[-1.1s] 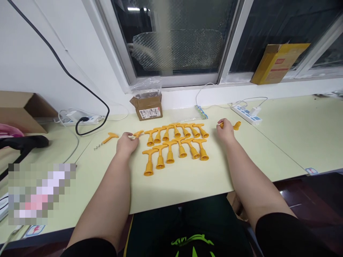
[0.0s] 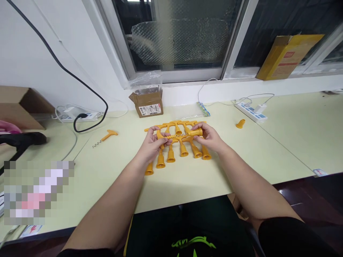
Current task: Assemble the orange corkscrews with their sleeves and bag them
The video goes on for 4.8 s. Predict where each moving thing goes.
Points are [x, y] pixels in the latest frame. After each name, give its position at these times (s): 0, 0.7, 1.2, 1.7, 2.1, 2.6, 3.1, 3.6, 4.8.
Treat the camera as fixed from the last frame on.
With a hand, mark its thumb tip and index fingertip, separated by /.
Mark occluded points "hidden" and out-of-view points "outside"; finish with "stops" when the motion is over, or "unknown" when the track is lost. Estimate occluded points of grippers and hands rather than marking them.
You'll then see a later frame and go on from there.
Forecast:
orange T-handle corkscrew: [163, 138] [169, 140] [170, 146] [168, 147] [170, 149] [223, 139] [214, 145] [214, 141] [214, 141]
orange corkscrew sleeve: [196, 133] [188, 139] [186, 146] [186, 144] [188, 150] [233, 151] [220, 154] stops
orange T-handle corkscrew: [108, 136] [108, 136] [108, 136] [108, 136] [108, 136] [108, 136] [108, 136] [115, 136] [160, 133]
orange corkscrew sleeve: [240, 124] [240, 124] [240, 124] [240, 124] [240, 124] [240, 124] [240, 124] [240, 124] [195, 132]
left hand: [168, 139]/[159, 131] [176, 140]/[169, 134] [182, 150]/[170, 145] [179, 150]/[167, 146] [180, 153]/[170, 142] [126, 138]/[120, 134] [121, 138]/[115, 132] [118, 138]/[118, 136] [164, 135]/[164, 131]
right hand: [194, 138]/[194, 131] [186, 145]/[185, 138] [186, 139]/[186, 147] [186, 138]/[188, 147] [189, 152]/[191, 147] [227, 152]/[234, 152] [215, 153]/[220, 154] [236, 129]/[245, 119] [196, 138]/[191, 131]

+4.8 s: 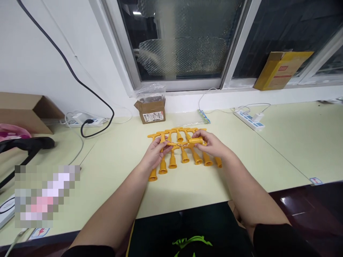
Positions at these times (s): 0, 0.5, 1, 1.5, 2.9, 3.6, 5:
orange T-handle corkscrew: [166, 142] [169, 144] [173, 148] [174, 153] [172, 159] [142, 138] [143, 141]
orange corkscrew sleeve: [196, 141] [198, 145] [194, 148] [193, 151] [189, 158] [157, 140] hidden
left hand: [167, 141]/[167, 138] [169, 142]/[167, 139] [178, 149]/[175, 149] [183, 156]/[175, 153] [185, 164]/[172, 161] [149, 139]/[144, 134] [141, 142]/[142, 140]
right hand: [197, 145]/[193, 139] [195, 149]/[195, 142] [191, 153]/[190, 146] [190, 153]/[190, 151] [188, 150]/[192, 161] [201, 139]/[200, 137] [213, 132]/[214, 131]

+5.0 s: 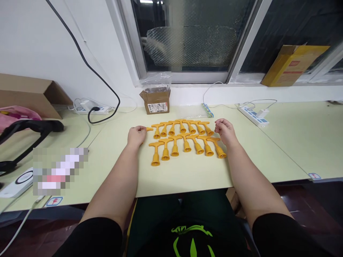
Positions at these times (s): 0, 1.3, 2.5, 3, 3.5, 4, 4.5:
left hand: [145, 130]/[146, 129] [138, 127]/[135, 125] [136, 126]/[126, 131] [136, 127]/[125, 130] [136, 125]/[132, 128] [136, 127]/[132, 119] [139, 123]/[127, 116]
right hand: [216, 124]/[217, 124] [234, 122]/[236, 125] [235, 121]/[240, 126] [233, 119]/[239, 126] unknown

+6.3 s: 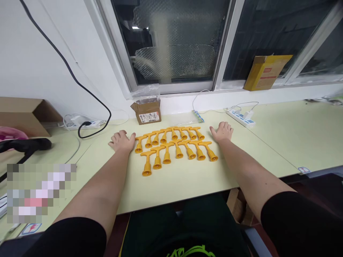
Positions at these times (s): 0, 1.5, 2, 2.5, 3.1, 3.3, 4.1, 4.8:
orange T-handle corkscrew: [140, 139] [140, 139] [140, 139] [140, 139] [140, 139] [133, 138] [164, 140] [163, 135]
orange corkscrew sleeve: [139, 148] [139, 148] [139, 148] [139, 148] [139, 150] [129, 150] [181, 143] [180, 139]
right hand: [212, 127]/[219, 126] [229, 126]/[234, 126] [229, 126]/[235, 126] [228, 121]/[226, 126] [223, 126]/[224, 125] [224, 124]/[226, 124] [178, 139]/[180, 140] [179, 141]/[177, 138]

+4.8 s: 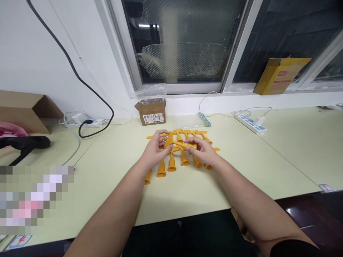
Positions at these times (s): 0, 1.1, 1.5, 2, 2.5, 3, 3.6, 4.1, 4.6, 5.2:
orange T-handle corkscrew: [171, 142] [139, 137] [144, 141] [145, 138] stops
orange corkscrew sleeve: [189, 146] [138, 149] [139, 150] [140, 150] stops
clear plastic bag with colorful header: [189, 125] [189, 125] [189, 125] [189, 125] [189, 125] [189, 125] [188, 124] [195, 102] [184, 126] [177, 127]
left hand: [175, 147]/[170, 134] [142, 138]/[136, 137] [145, 146]/[144, 141] [145, 148]/[143, 143] [146, 162]/[141, 159] [154, 130]/[151, 135] [154, 140]/[152, 143] [163, 142]/[160, 137] [165, 139]/[163, 139] [155, 136]/[153, 136]
right hand: [186, 147]/[184, 144] [210, 131]/[212, 131] [219, 129]/[220, 129] [214, 149]/[217, 144] [213, 147]/[218, 145] [211, 137]/[213, 134] [203, 130]/[199, 127] [204, 122]/[206, 117] [207, 130]/[205, 128] [205, 133]/[209, 133]

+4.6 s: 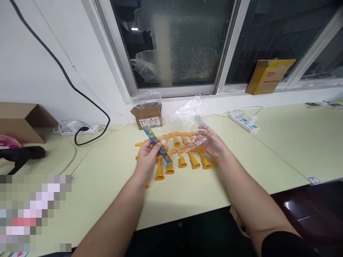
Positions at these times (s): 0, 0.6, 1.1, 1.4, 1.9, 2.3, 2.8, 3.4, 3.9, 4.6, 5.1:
orange T-handle corkscrew: [209, 151] [209, 151] [209, 151] [209, 151] [209, 151] [209, 151] [209, 151] [210, 151] [214, 132] [171, 156] [161, 153]
orange corkscrew sleeve: [217, 161] [217, 161] [217, 161] [217, 161] [217, 161] [217, 161] [217, 161] [219, 162] [216, 146] [161, 149] [155, 146]
clear plastic bag with colorful header: [180, 130] [173, 131] [175, 142] [173, 147] [165, 151] [169, 151] [164, 153] [147, 148] [146, 147] [151, 150] [153, 148]
left hand: [162, 143]/[160, 143] [152, 141]/[151, 141] [154, 142]/[152, 142] [154, 143]/[152, 143] [157, 147]/[156, 134] [172, 156]/[160, 134] [150, 147]/[154, 133] [126, 138]/[140, 135] [124, 139]/[140, 135] [133, 143]/[147, 140] [141, 142]/[155, 137]
right hand: [202, 133]/[200, 130] [201, 135]/[204, 135] [215, 133]/[197, 142] [203, 155]/[188, 144] [176, 171]/[165, 155] [168, 166]/[167, 145] [170, 169]/[160, 161] [209, 152]/[212, 144] [210, 135]/[209, 129] [173, 162]/[168, 149] [167, 169]/[163, 157]

